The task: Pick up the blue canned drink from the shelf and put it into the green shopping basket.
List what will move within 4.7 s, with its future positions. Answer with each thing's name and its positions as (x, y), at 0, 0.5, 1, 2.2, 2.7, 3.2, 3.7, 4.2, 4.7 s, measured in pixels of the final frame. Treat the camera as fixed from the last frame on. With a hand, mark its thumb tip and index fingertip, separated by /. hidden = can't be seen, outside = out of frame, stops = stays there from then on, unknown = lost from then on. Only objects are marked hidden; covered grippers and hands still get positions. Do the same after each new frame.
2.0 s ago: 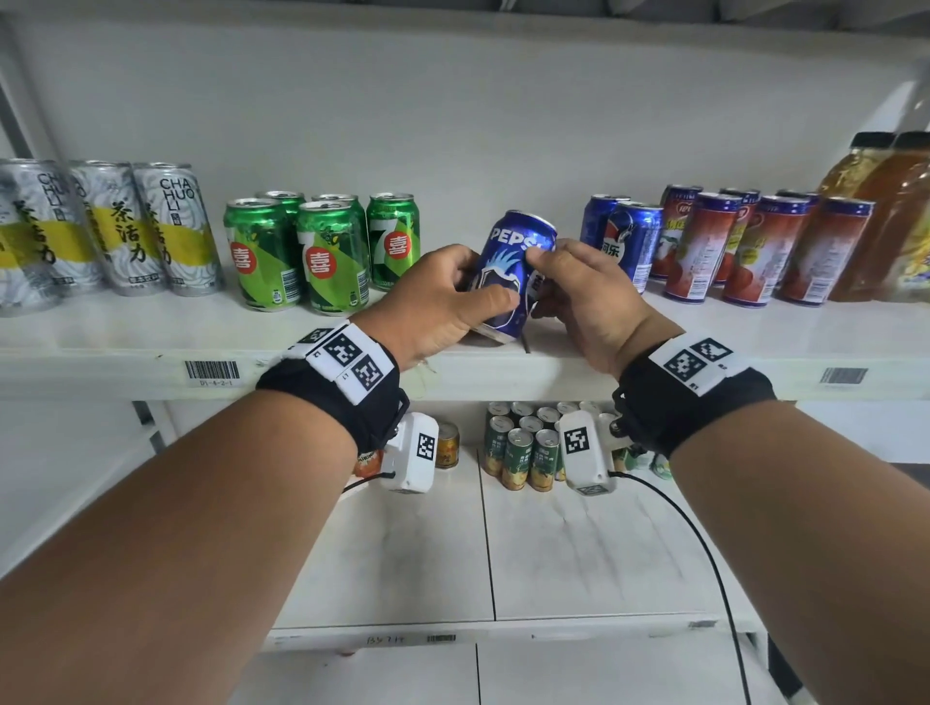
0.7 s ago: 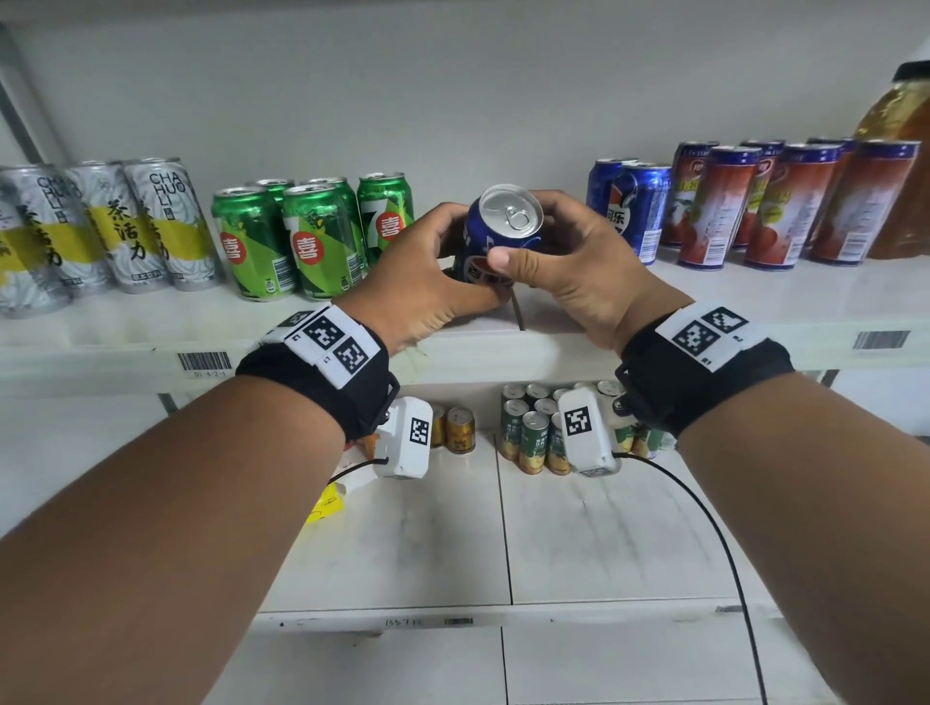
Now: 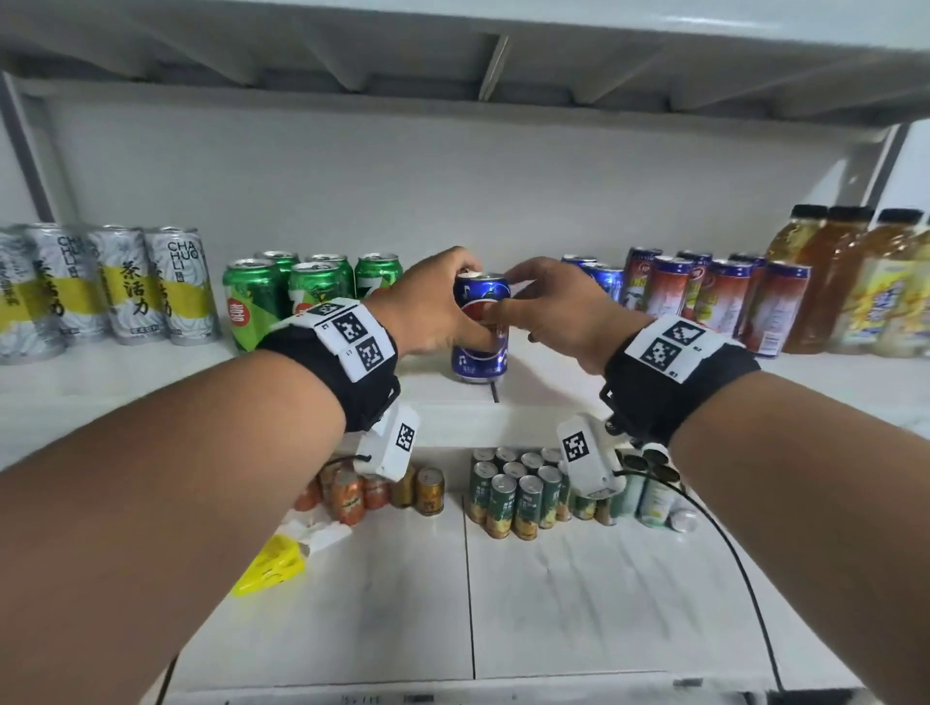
blue Pepsi can: (480, 327) (517, 294) (517, 299) (519, 276) stops
blue Pepsi can: (606, 283) (606, 304) (611, 310) (562, 334) (550, 329) (561, 332) (552, 334) stops
left hand: (501, 344)/(484, 281) (531, 280)/(534, 255) (539, 273)/(534, 255) (569, 377)/(550, 329) (542, 356)/(526, 343) (571, 376)/(543, 337) (553, 370)/(525, 333) (557, 366)/(528, 339) (564, 379)/(537, 327)
right hand: (478, 307)/(500, 284) (577, 260)/(570, 255) (573, 289)/(568, 281) (547, 326)/(553, 318) (551, 323)/(546, 324) (564, 336)/(549, 326) (553, 322)/(544, 321) (556, 318)/(545, 318) (552, 336)/(552, 302)

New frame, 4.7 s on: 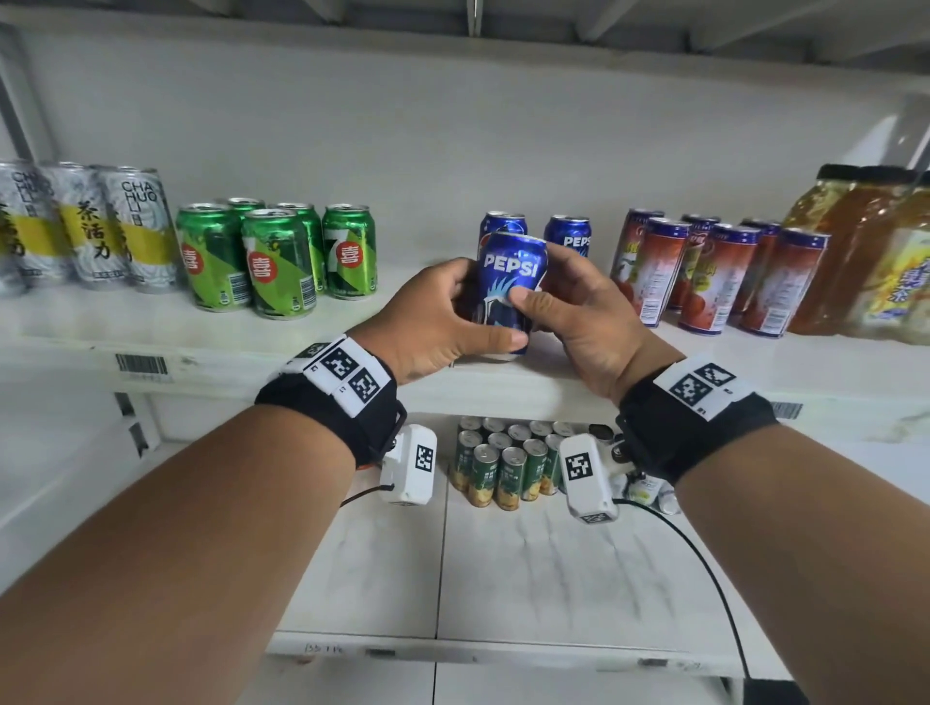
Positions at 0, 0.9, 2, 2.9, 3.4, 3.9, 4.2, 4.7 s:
blue Pepsi can: (509, 294) (496, 293) (500, 299) (491, 294) (695, 263) (798, 301) (775, 304) (775, 304)
blue Pepsi can: (568, 240) (568, 240) (568, 240) (568, 240) (568, 240) (568, 240) (568, 240) (564, 265)
left hand: (524, 344)/(504, 287) (494, 340)/(500, 272) (482, 272)/(486, 301) (503, 285)/(493, 287) (692, 284)/(676, 247) (705, 244)/(698, 238) (603, 220)/(593, 210) (519, 223)/(510, 202)
right hand: (512, 294)/(521, 259) (511, 310)/(511, 265) (510, 300)/(506, 294) (515, 295)/(514, 281) (672, 219)/(669, 200) (743, 259)/(744, 246) (619, 214)/(621, 193) (548, 244)/(550, 229)

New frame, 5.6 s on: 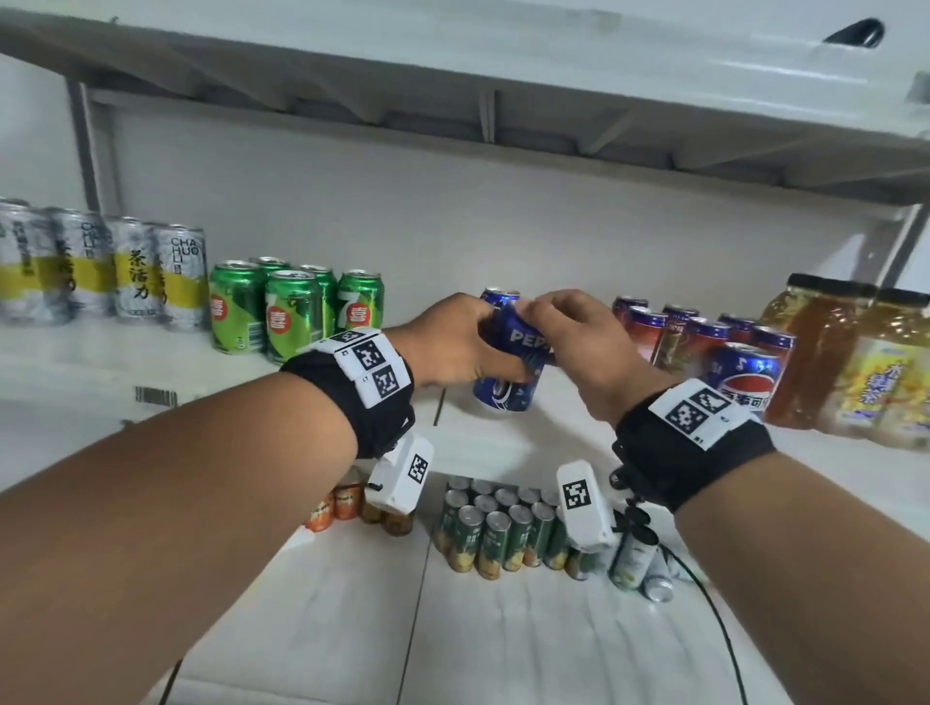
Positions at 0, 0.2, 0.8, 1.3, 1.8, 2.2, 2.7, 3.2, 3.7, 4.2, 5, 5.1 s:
blue Pepsi can: (744, 384) (744, 384) (744, 384) (744, 384) (744, 384) (744, 384) (744, 384) (744, 384) (744, 384) (744, 384) (763, 398) (762, 397)
blue Pepsi can: (513, 358) (509, 372) (505, 366) (497, 362) (512, 361) (500, 365) (513, 360) (515, 368) (510, 357) (529, 373) (677, 391) (679, 395)
left hand: (528, 374)/(523, 352) (522, 389)/(523, 356) (507, 357)/(499, 366) (504, 358)/(500, 369) (508, 404)/(508, 335) (502, 409)/(507, 346) (521, 409)/(512, 345) (515, 356)/(511, 374) (506, 352)/(497, 366) (557, 371)/(540, 342) (708, 371)/(682, 351) (711, 377)/(686, 354)
right hand: (517, 303)/(527, 312) (523, 347)/(520, 352) (522, 361)/(515, 376) (502, 387)/(508, 367) (517, 364)/(518, 349) (512, 377)/(512, 351) (510, 375)/(514, 353) (514, 361)/(513, 359) (498, 400)/(518, 347) (518, 393)/(540, 359) (729, 372)/(723, 342) (721, 379)/(720, 334)

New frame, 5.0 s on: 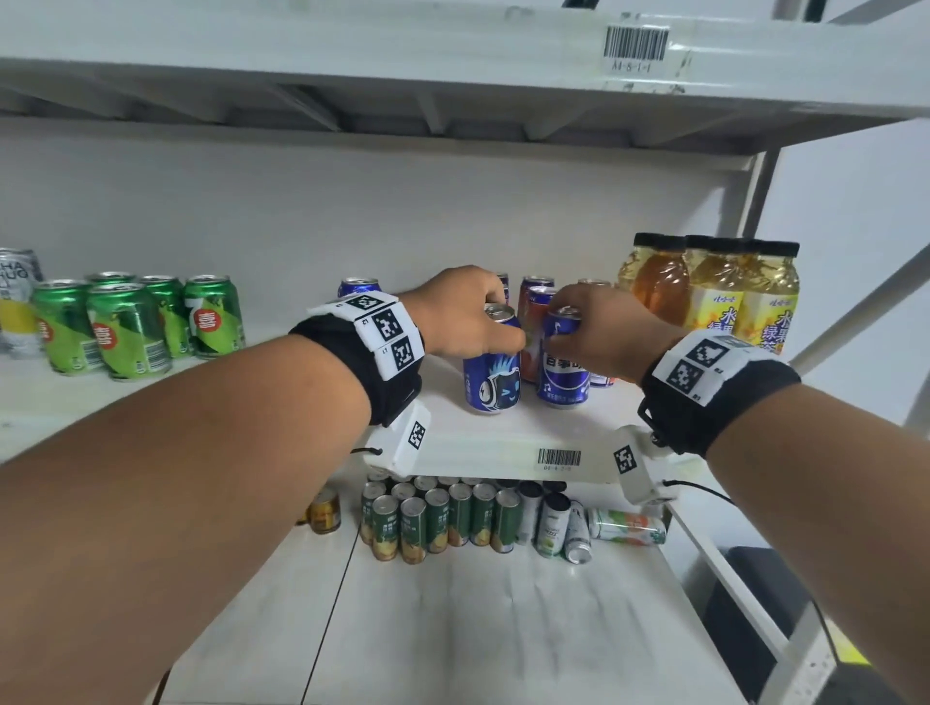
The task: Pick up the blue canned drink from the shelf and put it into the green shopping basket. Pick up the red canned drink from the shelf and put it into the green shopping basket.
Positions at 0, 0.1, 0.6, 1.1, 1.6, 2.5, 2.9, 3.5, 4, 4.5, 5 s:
blue Pepsi can: (564, 359) (563, 358) (564, 380) (823, 583) outside outside outside outside hidden hidden hidden
blue Pepsi can: (493, 362) (496, 365) (498, 374) (719, 537) outside outside outside outside hidden hidden hidden
slim red drink can: (484, 326) (484, 326) (484, 326) (484, 326) (484, 326) (484, 326) (484, 326) (484, 326) (484, 326) (482, 330) (423, 278)
left hand: (518, 338)/(499, 322) (522, 344)/(505, 325) (533, 358)/(522, 337) (775, 541)/(754, 483) outside outside outside (496, 545)/(485, 515) (379, 344)/(375, 332) (452, 301)/(446, 293) (437, 292)/(432, 284)
right hand: (547, 337)/(549, 308) (543, 345)/(549, 301) (546, 359)/(564, 320) (767, 537)/(802, 501) outside outside outside (529, 561)/(545, 526) (425, 349)/(440, 330) (468, 290)/(475, 270) (413, 222)/(422, 215)

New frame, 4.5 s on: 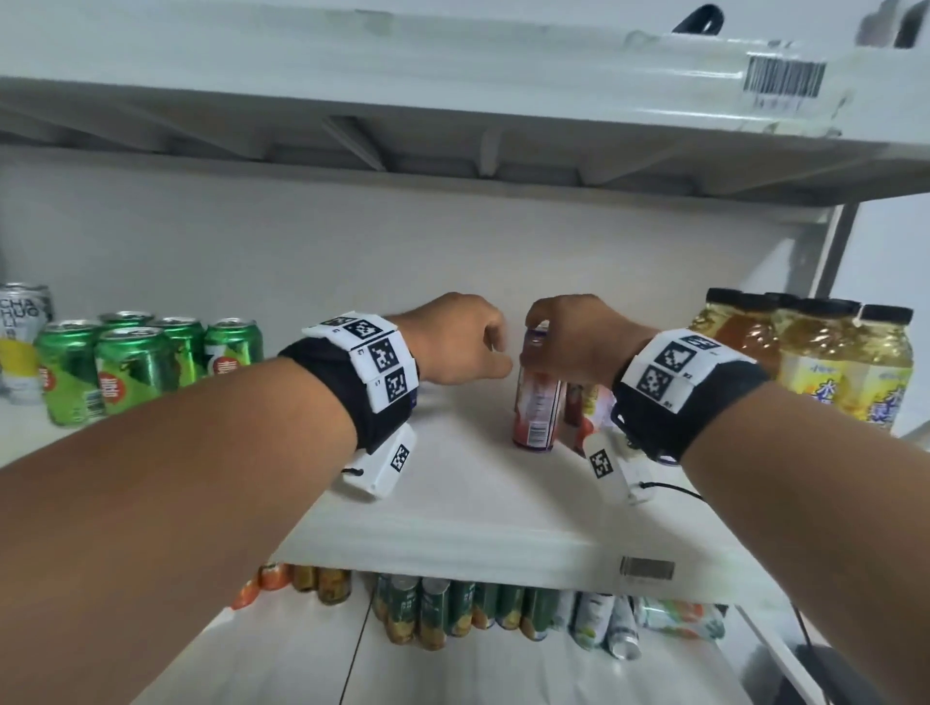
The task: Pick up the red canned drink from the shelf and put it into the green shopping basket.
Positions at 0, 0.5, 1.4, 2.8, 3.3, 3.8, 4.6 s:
slim red drink can: (539, 394) (480, 337) (435, 315) (472, 371) (451, 375) stops
slim red drink can: hidden (531, 371) (531, 371) (531, 375) (509, 347) (509, 319) (520, 368)
left hand: (508, 361)/(499, 351) (491, 350)/(484, 340) (462, 339)/(455, 326) (488, 355)/(477, 337) (504, 333)/(495, 302) (524, 330)/(507, 316) (488, 334)/(483, 305)
right hand: (525, 348)/(531, 325) (470, 272)/(479, 264) (418, 272)/(439, 279) (524, 335)/(531, 325) (506, 298)/(509, 285) (485, 278)/(521, 279) (500, 334)/(511, 314)

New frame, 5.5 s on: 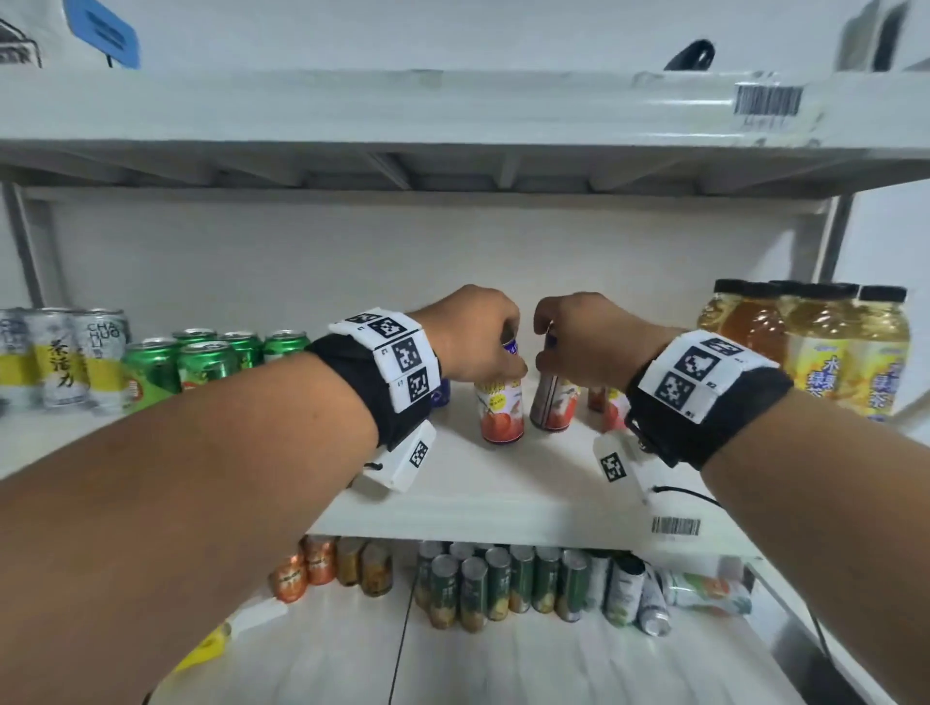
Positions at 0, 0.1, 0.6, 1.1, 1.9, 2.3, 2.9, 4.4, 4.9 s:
slim red drink can: (501, 392) (497, 412) (652, 597) outside outside outside hidden hidden hidden
slim red drink can: (557, 387) (564, 401) (780, 624) outside outside outside hidden hidden hidden
slim red drink can: hidden hidden (633, 378) (633, 378) hidden hidden hidden (624, 387) (586, 343)
left hand: (525, 366)/(506, 345) (529, 376)/(513, 355) (710, 575)/(678, 517) outside outside outside outside (624, 370)/(616, 357) (602, 350)/(597, 334)
right hand: (541, 355)/(542, 332) (544, 363)/(550, 340) (730, 554)/(745, 522) outside outside outside outside (622, 354)/(617, 331) (592, 301)/(589, 278)

